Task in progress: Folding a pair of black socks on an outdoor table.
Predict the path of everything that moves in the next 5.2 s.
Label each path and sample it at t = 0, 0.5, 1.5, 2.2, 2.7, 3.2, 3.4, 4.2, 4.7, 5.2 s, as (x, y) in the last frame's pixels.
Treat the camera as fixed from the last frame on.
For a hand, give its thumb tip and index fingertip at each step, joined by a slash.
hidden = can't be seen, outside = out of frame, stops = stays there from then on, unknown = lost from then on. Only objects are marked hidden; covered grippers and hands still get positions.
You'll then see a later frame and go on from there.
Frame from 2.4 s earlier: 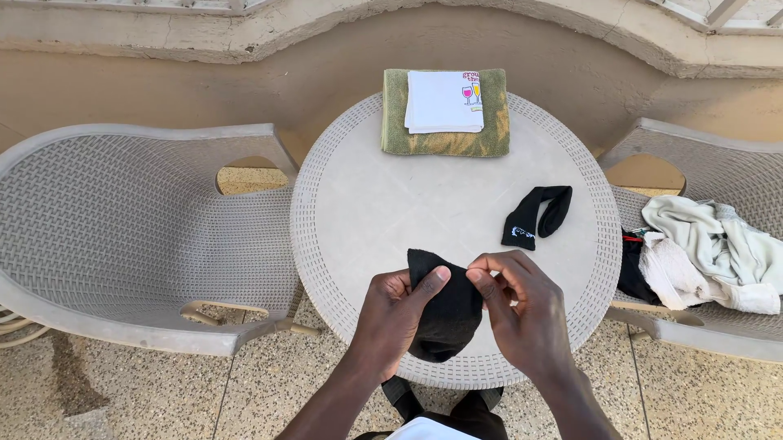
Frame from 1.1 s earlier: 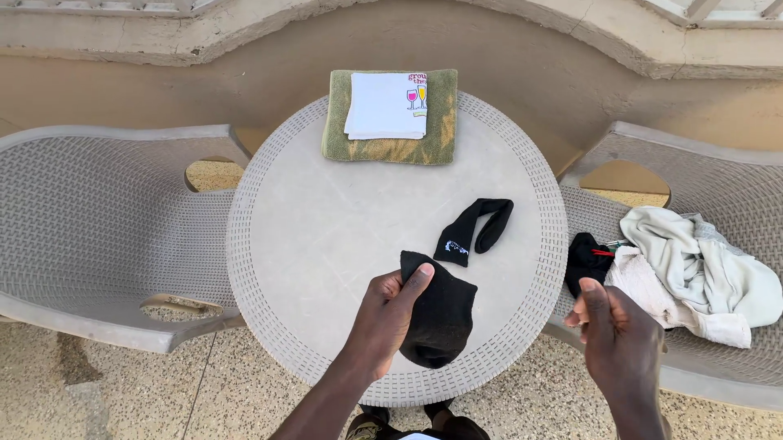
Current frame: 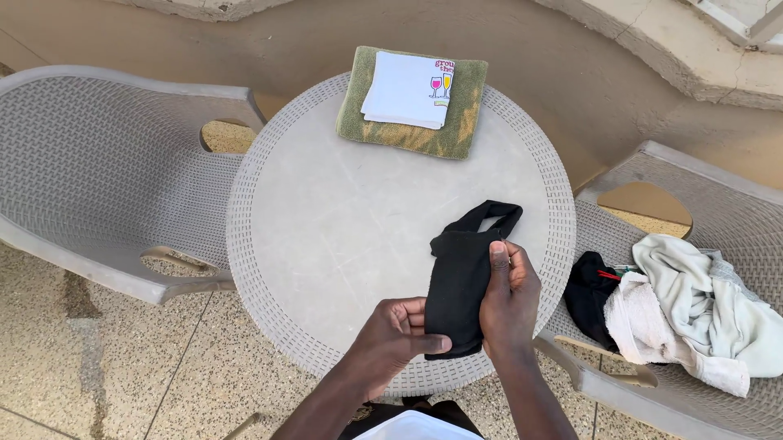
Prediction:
plain black sock: (459, 293) (391, 277) (330, 273) (317, 275) (321, 280) (355, 284) (366, 277) (413, 281) (391, 287) (368, 301)
left hand: (450, 345)/(458, 312) (387, 293)/(384, 263) (338, 305)/(339, 273) (318, 312)/(320, 280) (322, 320)/(328, 279) (354, 324)/(360, 280) (369, 322)/(374, 286) (401, 315)/(398, 252) (392, 291)/(402, 264) (348, 300)/(366, 278)
right hand: (496, 246)/(479, 249) (409, 286)/(435, 256) (348, 310)/(350, 293) (334, 313)/(340, 299) (337, 311)/(345, 295) (381, 300)/(385, 287) (379, 296)/(379, 282) (425, 281)/(427, 277) (397, 276)/(396, 261) (440, 252)/(431, 259)

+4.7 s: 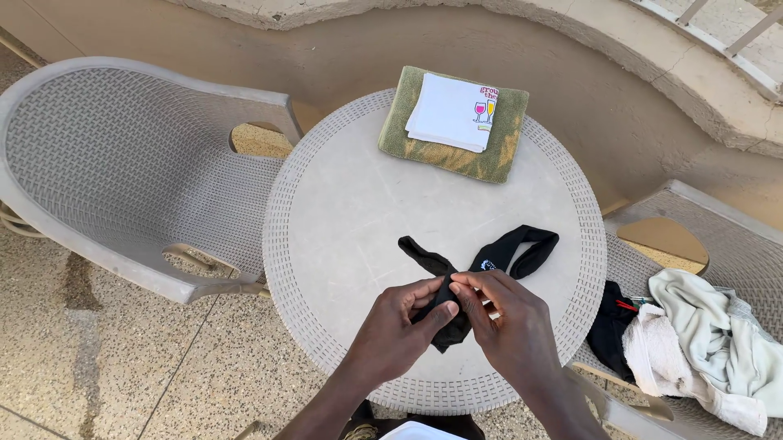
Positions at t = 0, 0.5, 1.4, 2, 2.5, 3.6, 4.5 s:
plain black sock: (449, 303) (421, 315) (358, 356) (389, 350) (395, 350) (468, 319) (455, 288)
left hand: (453, 307)/(458, 281) (403, 313)/(417, 291) (361, 331)/(371, 336) (379, 339)/(392, 354) (399, 336)/(409, 342) (467, 302)/(480, 318) (427, 280)/(428, 309)
right hand: (456, 293)/(454, 278) (502, 272)/(488, 278) (381, 357)/(380, 339) (403, 355)/(407, 346) (429, 362)/(433, 347) (477, 299)/(476, 286) (455, 337)/(451, 322)

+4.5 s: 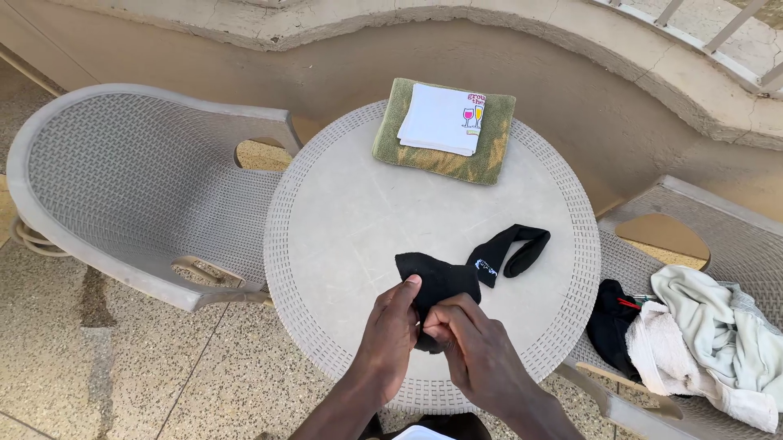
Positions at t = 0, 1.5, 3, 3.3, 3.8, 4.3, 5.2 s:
plain black sock: (438, 287) (358, 322) (455, 311) (482, 320) (428, 283) (410, 286) (357, 306)
left hand: (411, 280)/(413, 309) (342, 292)/(347, 326) (455, 268)/(472, 280) (492, 289)/(502, 290) (396, 221)/(395, 267) (375, 225)/(369, 279) (367, 317)/(370, 303)
right hand: (439, 335)/(434, 320) (398, 315)/(397, 306) outside (498, 324)/(504, 292) (581, 259)/(555, 287) (514, 259)/(500, 285) (384, 309)/(389, 291)

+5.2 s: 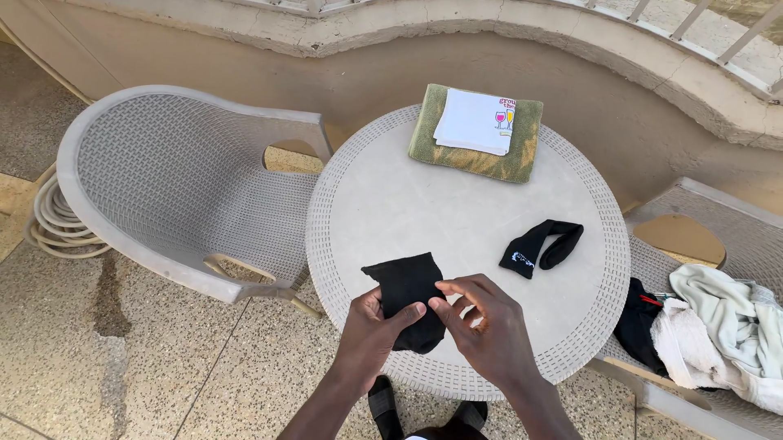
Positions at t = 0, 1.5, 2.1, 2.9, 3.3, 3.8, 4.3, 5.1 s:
plain black sock: (411, 297) (427, 315) (460, 346) (490, 326) (503, 315) (509, 320) (491, 308) (461, 309)
left hand: (422, 306)/(421, 295) (431, 339)/(432, 303) (431, 321)/(449, 297) (497, 312)/(498, 310) (485, 264)/(478, 298) (489, 267)/(492, 306) (483, 299)/(496, 303) (453, 321)/(463, 307)
right hand: (440, 297)/(441, 281) (470, 306)/(472, 299) (467, 334)/(464, 324) (529, 306)/(519, 274) (530, 284)/(518, 294) (518, 294)/(505, 293) (509, 317)/(505, 302) (475, 282)/(473, 284)

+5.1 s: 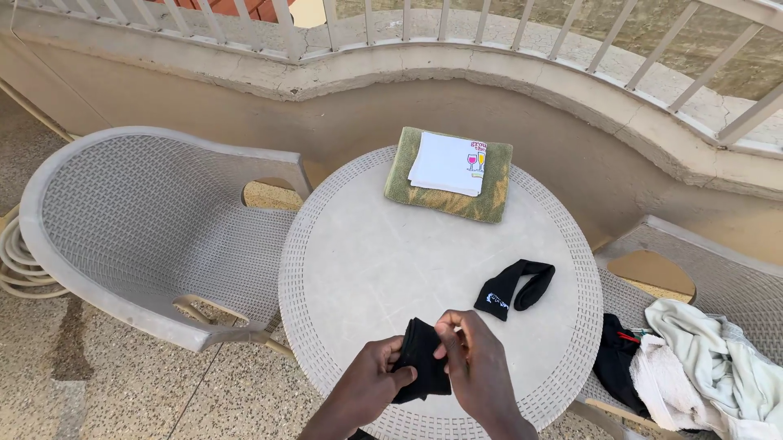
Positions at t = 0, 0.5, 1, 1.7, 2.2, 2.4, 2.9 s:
plain black sock: (425, 359) (408, 374) (398, 367) (413, 374) (428, 385) (441, 379) (497, 394)
left hand: (415, 372)/(427, 357) (397, 385)/(415, 366) (387, 395)/(414, 372) (393, 400)/(413, 348) (404, 407)/(419, 351) (422, 405)/(435, 348) (476, 410)/(501, 367)
right hand: (437, 331)/(437, 332) (422, 344)/(417, 335) (393, 386)/(394, 368) (409, 398)/(409, 381) (456, 387)/(455, 381) (435, 405)/(437, 387) (523, 374)/(521, 361)

